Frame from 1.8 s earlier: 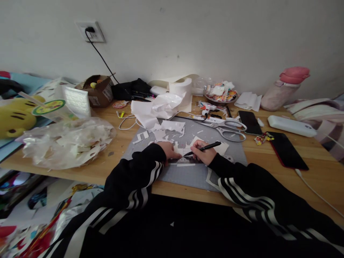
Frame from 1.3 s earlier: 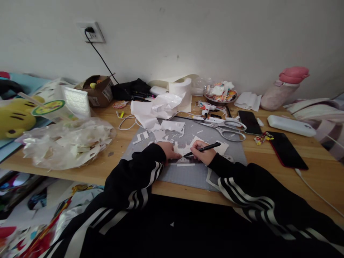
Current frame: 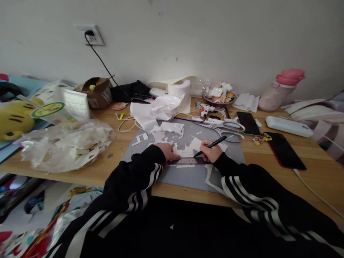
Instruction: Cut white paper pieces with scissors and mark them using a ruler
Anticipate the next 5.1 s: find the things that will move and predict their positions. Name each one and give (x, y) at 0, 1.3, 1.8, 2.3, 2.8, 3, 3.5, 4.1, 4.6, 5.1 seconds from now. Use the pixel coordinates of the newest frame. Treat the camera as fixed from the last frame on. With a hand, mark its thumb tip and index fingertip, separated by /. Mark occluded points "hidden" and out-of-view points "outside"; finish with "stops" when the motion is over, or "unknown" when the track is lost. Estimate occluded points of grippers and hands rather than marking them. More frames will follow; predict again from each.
black pen: (211, 146) (204, 149) (203, 149) (204, 149) (205, 150) (202, 152) (204, 148) (204, 120) (202, 117) (179, 136)
metal ruler: (188, 161) (188, 168) (197, 169) stops
left hand: (181, 157)/(169, 162) (181, 164)/(168, 171) (179, 156)/(167, 165) (181, 155)/(168, 165) (181, 155)/(168, 165) (181, 155)/(168, 165) (179, 155)/(168, 165) (178, 154)/(169, 164) (179, 153)/(171, 161) (159, 136)/(162, 133)
right hand: (200, 148)/(203, 150) (192, 151)/(193, 149) (190, 151)/(192, 151) (189, 151)/(193, 150) (194, 147)/(191, 147) (193, 150)/(190, 148) (197, 147)/(193, 145) (203, 121)/(200, 113) (200, 119)/(197, 113) (176, 139)/(172, 136)

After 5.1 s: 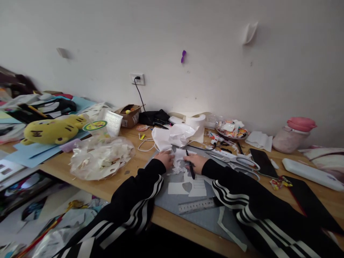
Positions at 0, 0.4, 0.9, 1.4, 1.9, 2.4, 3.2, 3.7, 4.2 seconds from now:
black pen: (190, 164) (213, 168) (218, 173) (217, 175) (216, 177) (209, 177) stops
large crumpled white sheet: (173, 137) (169, 135) (172, 131) (167, 108) (165, 103) (167, 114) stops
large silver scissors: (235, 164) (235, 164) (235, 164) (235, 164) (235, 164) (235, 164) (235, 164) (236, 168) (238, 175)
left hand: (172, 161)/(175, 158) (155, 141)/(157, 136) (178, 144)/(180, 141) (168, 112)/(174, 109) (166, 112)/(171, 109) (170, 125)/(178, 120) (188, 126)/(189, 125) (181, 162)/(186, 163) unknown
right hand: (187, 166)/(184, 163) (206, 168)/(202, 162) (213, 176)/(209, 169) (212, 178)/(208, 172) (213, 178)/(206, 173) (218, 177)/(202, 167) (243, 171)/(242, 164) (241, 175)/(243, 174) (249, 186)/(248, 184)

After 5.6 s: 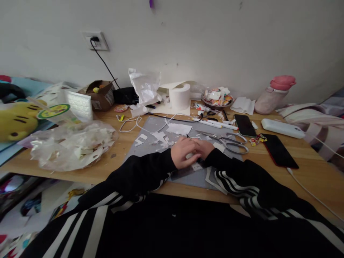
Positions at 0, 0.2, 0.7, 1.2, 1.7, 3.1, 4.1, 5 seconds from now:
black pen: (196, 146) (195, 147) (197, 139) (204, 138) (207, 138) (208, 142) (206, 142) (204, 144)
left hand: (201, 154)/(201, 153) (201, 149)/(201, 149) (197, 140)/(191, 141) (198, 146)/(191, 143) (190, 138)/(184, 139) (182, 139)/(187, 137) (186, 141)/(183, 139) (185, 143)/(185, 143)
right hand: (191, 148)/(188, 145) (192, 147)/(189, 146) (194, 139)/(201, 139) (195, 140)/(194, 142) (203, 137)/(200, 134) (202, 135)/(195, 139) (198, 138)/(197, 143) (193, 141)/(194, 144)

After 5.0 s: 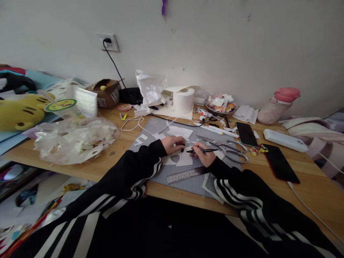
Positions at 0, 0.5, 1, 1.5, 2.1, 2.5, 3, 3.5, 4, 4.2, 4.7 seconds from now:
black pen: (203, 150) (202, 151) (198, 158) (192, 164) (192, 163) (194, 161) (201, 147) stops
right hand: (192, 147)/(193, 150) (192, 148)/(192, 150) (188, 156)/(185, 156) (183, 159)/(182, 159) (184, 158)/(181, 158) (187, 158)/(183, 158) (192, 146)/(192, 146) (191, 148)/(191, 146) stops

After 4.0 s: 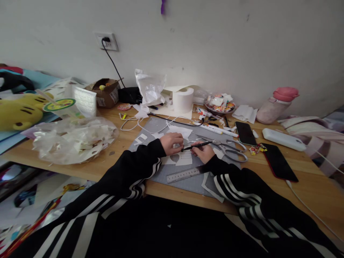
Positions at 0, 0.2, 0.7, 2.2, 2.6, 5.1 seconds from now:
left hand: (183, 147)/(181, 149) (183, 147)/(181, 149) (183, 147)/(181, 149) (180, 138)/(178, 139) stops

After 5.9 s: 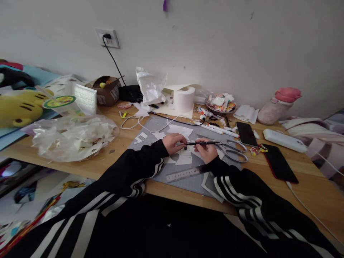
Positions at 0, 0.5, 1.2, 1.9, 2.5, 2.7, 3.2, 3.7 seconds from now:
black pen: (202, 143) (203, 144) (200, 146) (192, 158) (194, 154) (195, 152) (198, 149) (193, 130)
right hand: (196, 145)/(195, 143) (197, 146)/(196, 145) (194, 149)/(193, 148) (188, 159)/(184, 158) (190, 157)/(187, 155) (191, 155)/(189, 153) (193, 153)/(192, 150) (187, 135)/(189, 136)

